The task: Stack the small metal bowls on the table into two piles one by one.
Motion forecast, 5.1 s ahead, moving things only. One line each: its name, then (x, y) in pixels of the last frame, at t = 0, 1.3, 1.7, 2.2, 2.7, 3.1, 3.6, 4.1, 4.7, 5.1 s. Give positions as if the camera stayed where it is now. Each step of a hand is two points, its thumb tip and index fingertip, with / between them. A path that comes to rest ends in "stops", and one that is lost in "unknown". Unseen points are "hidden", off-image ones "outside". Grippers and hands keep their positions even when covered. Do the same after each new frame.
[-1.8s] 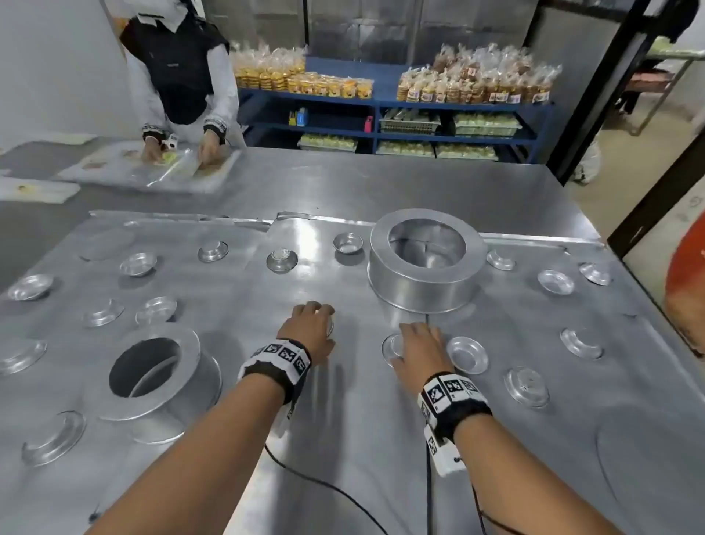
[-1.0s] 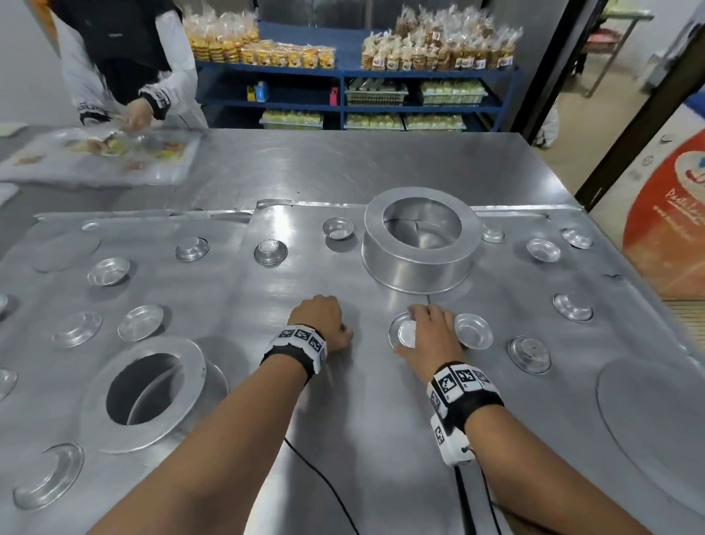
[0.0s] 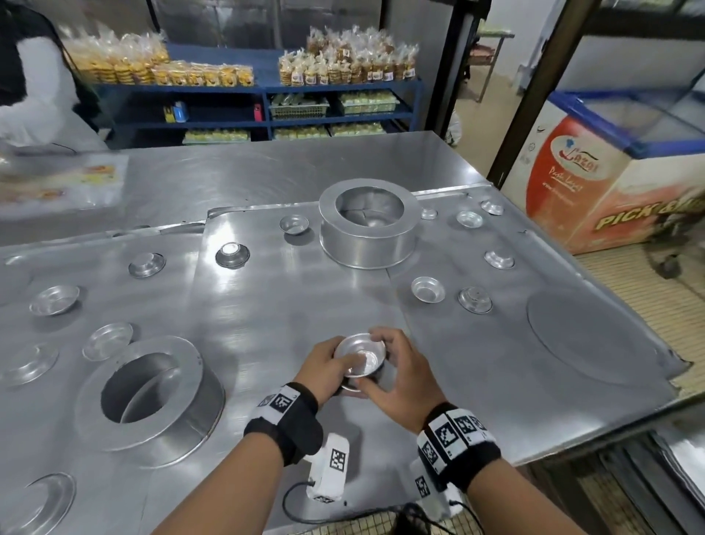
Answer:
small metal bowl: (359, 355) (405, 320) (417, 324) hidden hidden hidden hidden hidden hidden hidden
small metal bowl: (427, 290) (424, 289) (430, 295) (434, 333) (442, 350) (448, 337) (472, 326) (489, 324) hidden hidden
small metal bowl: (475, 300) (475, 300) (475, 300) (475, 300) (475, 300) (470, 299) (470, 301) (496, 290) (492, 311) (491, 308)
left hand: (362, 358)/(363, 352) (402, 322)/(408, 310) (406, 293)/(421, 310) (427, 339)/(425, 328) (438, 358)/(439, 341) (444, 345)/(443, 329) (475, 333)/(468, 318) (480, 292)/(479, 309) (497, 310)/(494, 304) (499, 304)/(495, 297)
right hand: (358, 382)/(373, 339) (422, 303)/(423, 275) (432, 316)/(421, 277) (443, 358)/(424, 311) (470, 341)/(459, 316) (479, 309)/(478, 288) (477, 311)/(478, 284) (505, 302)/(505, 267) (520, 324)/(501, 287) (518, 301)/(499, 279)

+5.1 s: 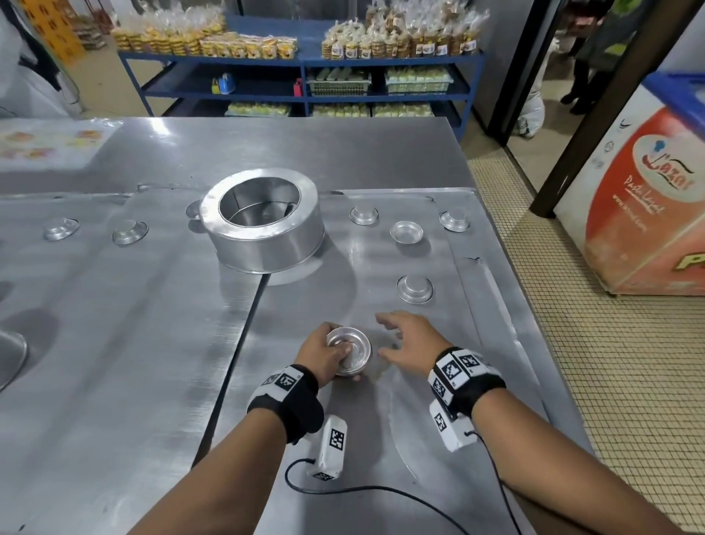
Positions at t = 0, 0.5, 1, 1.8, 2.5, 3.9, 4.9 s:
small metal bowl: (349, 350) (357, 338) (363, 340) hidden hidden hidden hidden
small metal bowl: (414, 289) (410, 287) (403, 290) (354, 333) (349, 309) (345, 315) hidden
small metal bowl: (407, 233) (407, 233) (407, 233) (407, 233) (407, 233) (363, 277) (350, 341)
left hand: (349, 348)/(346, 339) (360, 334)/(356, 326) (365, 338)/(359, 330) (355, 332)/(354, 327) (348, 308)/(346, 298) (338, 271)/(346, 291) (346, 339)/(348, 328)
right hand: (378, 351)/(376, 316) (408, 300)/(421, 275) (398, 306)/(412, 277) (348, 360)/(361, 314) (379, 298)/(377, 278) (352, 300)/(362, 256) (376, 364)/(377, 308)

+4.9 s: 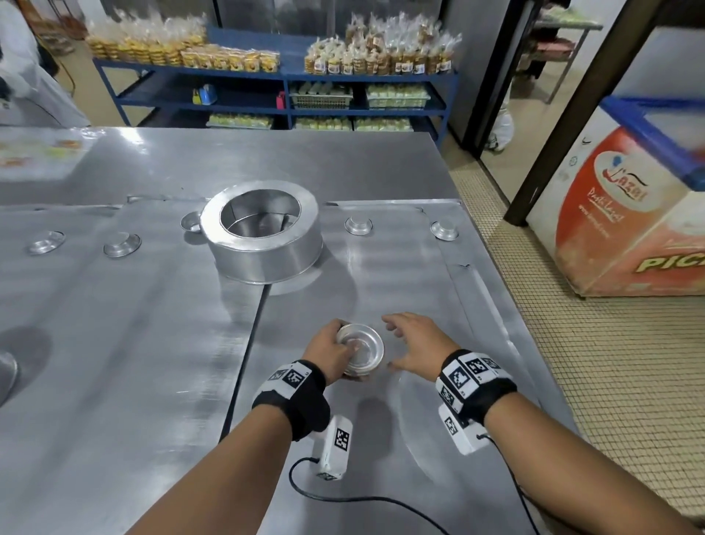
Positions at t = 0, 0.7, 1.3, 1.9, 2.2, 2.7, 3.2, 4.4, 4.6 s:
small metal bowl: (359, 347) (405, 282) (409, 276) (390, 304) (370, 330) hidden hidden hidden hidden
small metal bowl: (444, 231) (446, 226) (445, 225) (425, 241) (388, 291) (322, 336) (287, 339) (290, 287) (287, 296)
left hand: (355, 346)/(357, 336) (403, 281)/(402, 272) (408, 272)/(404, 268) (387, 289)/(387, 294) (365, 284)/(372, 304) (323, 337)/(323, 331) (285, 338)/(286, 331) (290, 286)/(290, 282) (284, 296)/(285, 290)
right hand: (385, 369)/(383, 315) (444, 238)/(455, 227) (440, 236)/(455, 218) (412, 262)/(432, 228) (381, 319)/(401, 275) (322, 368)/(332, 318) (323, 350)/(314, 316) (349, 230)/(363, 219) (347, 236)/(362, 215)

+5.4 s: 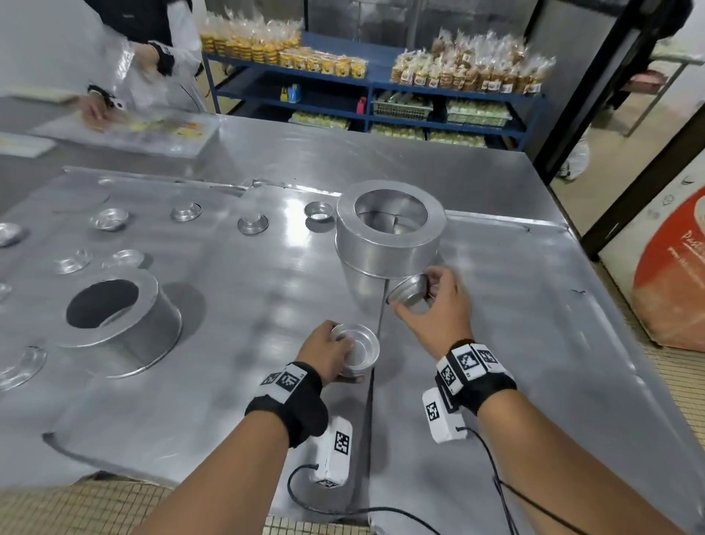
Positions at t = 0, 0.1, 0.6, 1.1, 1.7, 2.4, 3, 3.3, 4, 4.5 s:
small metal bowl: (355, 347) (341, 354) hidden hidden hidden hidden hidden hidden hidden hidden
small metal bowl: (408, 290) (382, 302) (279, 340) (247, 336) (254, 290) (256, 276) (242, 287) (220, 301) hidden hidden
small metal bowl: (318, 211) (318, 211) (318, 211) (318, 211) (318, 211) (313, 208) (270, 224) (229, 258) (141, 320) (121, 284)
left hand: (350, 345)/(351, 338) (338, 340)/(337, 343) (273, 325)/(278, 339) (246, 339)/(248, 330) (254, 286)/(252, 282) (255, 271)/(252, 269) (238, 286)/(238, 282) (200, 260)/(229, 284) (139, 329)/(160, 310) (115, 296)/(126, 278)
right hand: (392, 307)/(422, 275) (366, 321)/(399, 287) (260, 376)/(291, 325) (248, 368)/(260, 319) (302, 263)/(306, 246) (305, 216)/(329, 201) (254, 237)/(282, 212) (209, 276)/(242, 241) (98, 356)/(146, 293) (187, 307)/(199, 269)

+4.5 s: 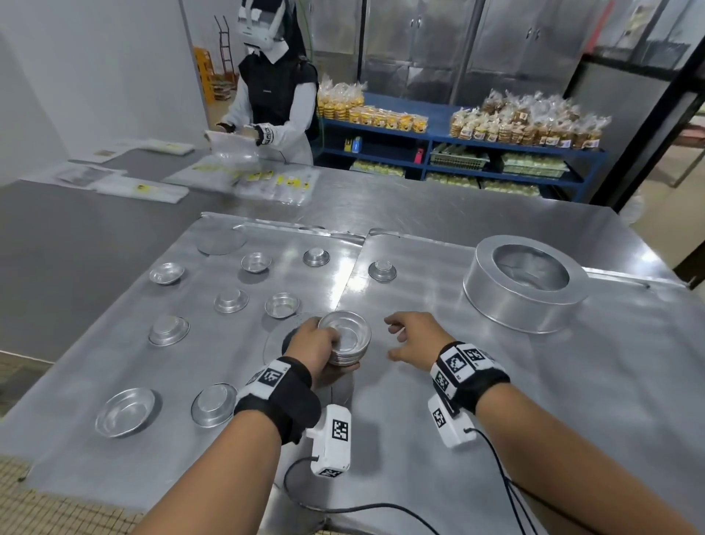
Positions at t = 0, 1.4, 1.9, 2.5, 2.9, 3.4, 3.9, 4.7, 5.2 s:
small metal bowl: (344, 333) (341, 277) (311, 302) hidden hidden hidden hidden hidden hidden
small metal bowl: (382, 270) (381, 265) (347, 260) (260, 325) (254, 346) (300, 385) (398, 425) (517, 486) (520, 489)
left hand: (338, 344)/(341, 327) (334, 288)/(338, 278) (313, 288)/(313, 299) (248, 316)/(263, 330) (242, 353)/(252, 343) (283, 388)/(294, 375) (397, 429)/(398, 422) (520, 489)/(522, 490) (525, 487)/(522, 487)
right hand: (387, 356)/(386, 319) (376, 274)/(389, 256) (331, 275)/(359, 241) (230, 357)/(259, 306) (239, 380)/(258, 326) (300, 397)/(296, 388) (411, 444)/(407, 433) (551, 512)/(546, 497) (554, 511)/(547, 505)

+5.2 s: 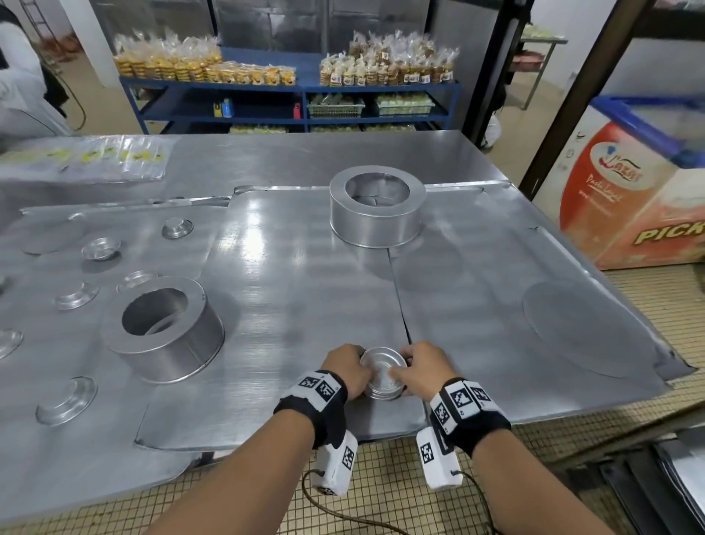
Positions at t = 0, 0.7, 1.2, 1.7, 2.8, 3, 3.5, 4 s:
small metal bowl: (382, 372) (398, 361) (398, 361) hidden hidden hidden hidden hidden
small metal bowl: (66, 400) (66, 400) (66, 400) (64, 397) (17, 356) (0, 365) outside outside
left hand: (372, 365)/(372, 367) (215, 381)/(209, 382) outside outside (10, 356)/(20, 350) outside outside outside
right hand: (395, 375)/(389, 372) (252, 359)/(253, 349) (70, 414)/(79, 389) (36, 411)/(57, 378) outside/(2, 329) outside outside outside

